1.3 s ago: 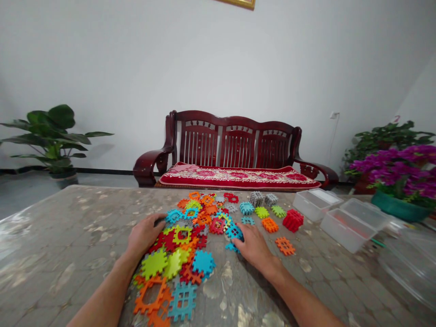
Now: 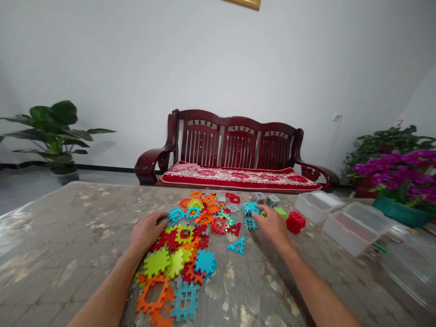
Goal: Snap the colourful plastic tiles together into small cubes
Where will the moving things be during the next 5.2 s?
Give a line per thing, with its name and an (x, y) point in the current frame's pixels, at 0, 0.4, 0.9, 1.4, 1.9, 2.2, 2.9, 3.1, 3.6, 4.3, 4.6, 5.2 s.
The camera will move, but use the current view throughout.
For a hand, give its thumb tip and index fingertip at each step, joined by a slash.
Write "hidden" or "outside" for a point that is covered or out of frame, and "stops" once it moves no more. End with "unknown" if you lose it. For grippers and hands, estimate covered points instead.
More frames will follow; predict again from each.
blue square lattice tile: (253, 208) (251, 206) (246, 227) (242, 237) (242, 237) (242, 237) (242, 237) (242, 237) (242, 237) (250, 226) stops
grey-blue square tile: (250, 223) (250, 223) (249, 222) (248, 222) (251, 207) stops
right hand: (255, 213)/(257, 207) (250, 208)/(255, 202) (247, 230)/(249, 225) (252, 228)/(249, 220) (257, 213)/(254, 203) (256, 208)/(252, 197) (251, 211)/(255, 195) (248, 211)/(253, 195) (249, 213)/(251, 200) (250, 230)/(250, 212) (249, 227)/(246, 216) (211, 268)/(206, 245)

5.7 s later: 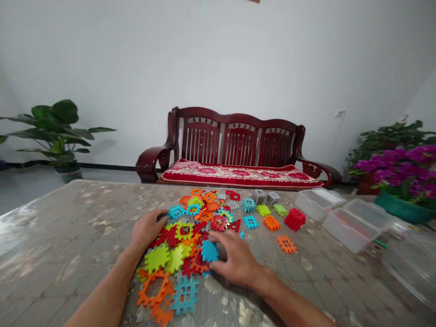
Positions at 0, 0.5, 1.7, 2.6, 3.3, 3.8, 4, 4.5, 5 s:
solid blue square tile: (209, 251) (251, 219) (250, 219) (250, 219) (250, 219) (250, 219) hidden hidden hidden
blue tile with round hole: hidden (212, 263) (212, 261) (227, 227) (232, 239) (231, 238) (248, 218) (251, 219) (251, 220)
right hand: (214, 262)/(210, 232) (260, 225)/(253, 208) (211, 274)/(205, 242) (239, 240)/(220, 223) (234, 244)/(225, 233) (233, 244)/(229, 224) (249, 227)/(245, 208) (259, 225)/(251, 208) (258, 227)/(248, 210)

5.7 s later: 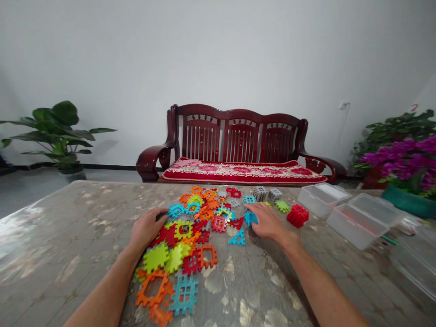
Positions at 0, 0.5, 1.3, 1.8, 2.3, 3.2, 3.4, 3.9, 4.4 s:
red square lattice tile: (219, 223) (219, 223) (225, 240) (225, 238) (303, 205) (300, 212) stops
right hand: (254, 224)/(243, 207) (219, 228)/(217, 212) (235, 241)/(224, 222) (227, 243)/(226, 225) (302, 206)/(306, 197) (297, 218)/(303, 198) (296, 217)/(304, 199) unknown

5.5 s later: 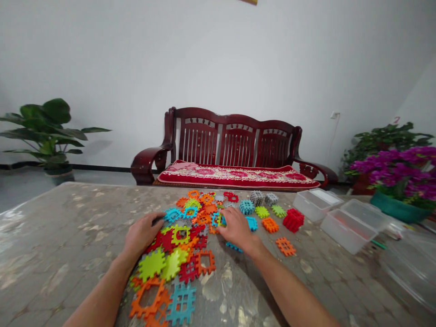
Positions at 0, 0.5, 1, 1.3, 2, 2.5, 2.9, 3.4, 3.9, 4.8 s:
green tile with round hole: (219, 219) (262, 210) (261, 210) (261, 210) (262, 211) (262, 211) (262, 211) (262, 211) (262, 211) hidden
solid green square tile: (171, 265) (171, 265) (171, 265) (171, 265) (171, 267) (176, 262) (224, 244) (229, 246) (245, 222) (261, 210)
right hand: (220, 226)/(218, 215) (270, 215)/(262, 203) (268, 213)/(261, 203) (263, 214)/(263, 205) (185, 266)/(168, 261) (188, 253)/(175, 253) (238, 241)/(221, 232) (231, 258)/(227, 240) (246, 228)/(247, 214) (260, 208)/(263, 207)

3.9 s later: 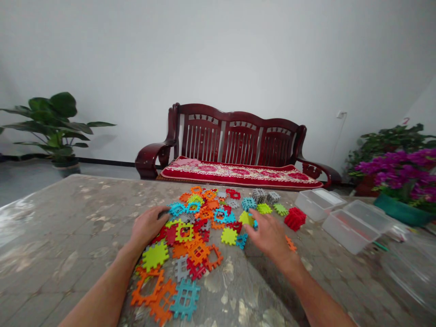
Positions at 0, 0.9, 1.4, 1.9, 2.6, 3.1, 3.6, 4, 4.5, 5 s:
solid green square tile: (247, 219) (263, 208) (264, 208) (264, 208) (264, 208) hidden hidden hidden hidden hidden
solid green square tile: (230, 236) (230, 236) (228, 236) (220, 239) (223, 236) (263, 206) stops
green square frame tile: (185, 232) (185, 232) (185, 232) (185, 232) (185, 232) (185, 232) (185, 232) (185, 232) (184, 229) (224, 246)
right hand: (247, 224)/(249, 211) (262, 205)/(265, 205) (229, 244)/(228, 228) (226, 244)/(218, 226) (223, 240)/(223, 222) (265, 207)/(269, 196) (261, 205)/(262, 195) (195, 236)/(194, 221) (181, 238)/(180, 212) (234, 246)/(227, 229)

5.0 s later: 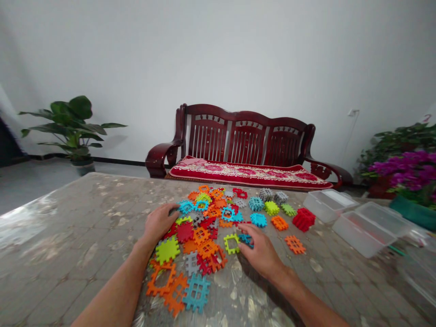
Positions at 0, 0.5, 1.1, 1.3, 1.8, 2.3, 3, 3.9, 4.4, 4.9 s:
green square frame tile: (232, 243) (232, 244) (264, 208) (274, 204) stops
green tile with opening: (184, 221) (184, 221) (184, 221) (184, 221) (184, 221) (184, 221) (182, 224) (245, 235) stops
right hand: (242, 245)/(235, 227) (233, 252)/(230, 231) (265, 213)/(264, 198) (277, 208)/(275, 193) (271, 206)/(268, 194) (197, 225)/(194, 217) (189, 224)/(185, 224) (255, 233)/(249, 225) (248, 242)/(245, 229) (242, 239)/(242, 226)

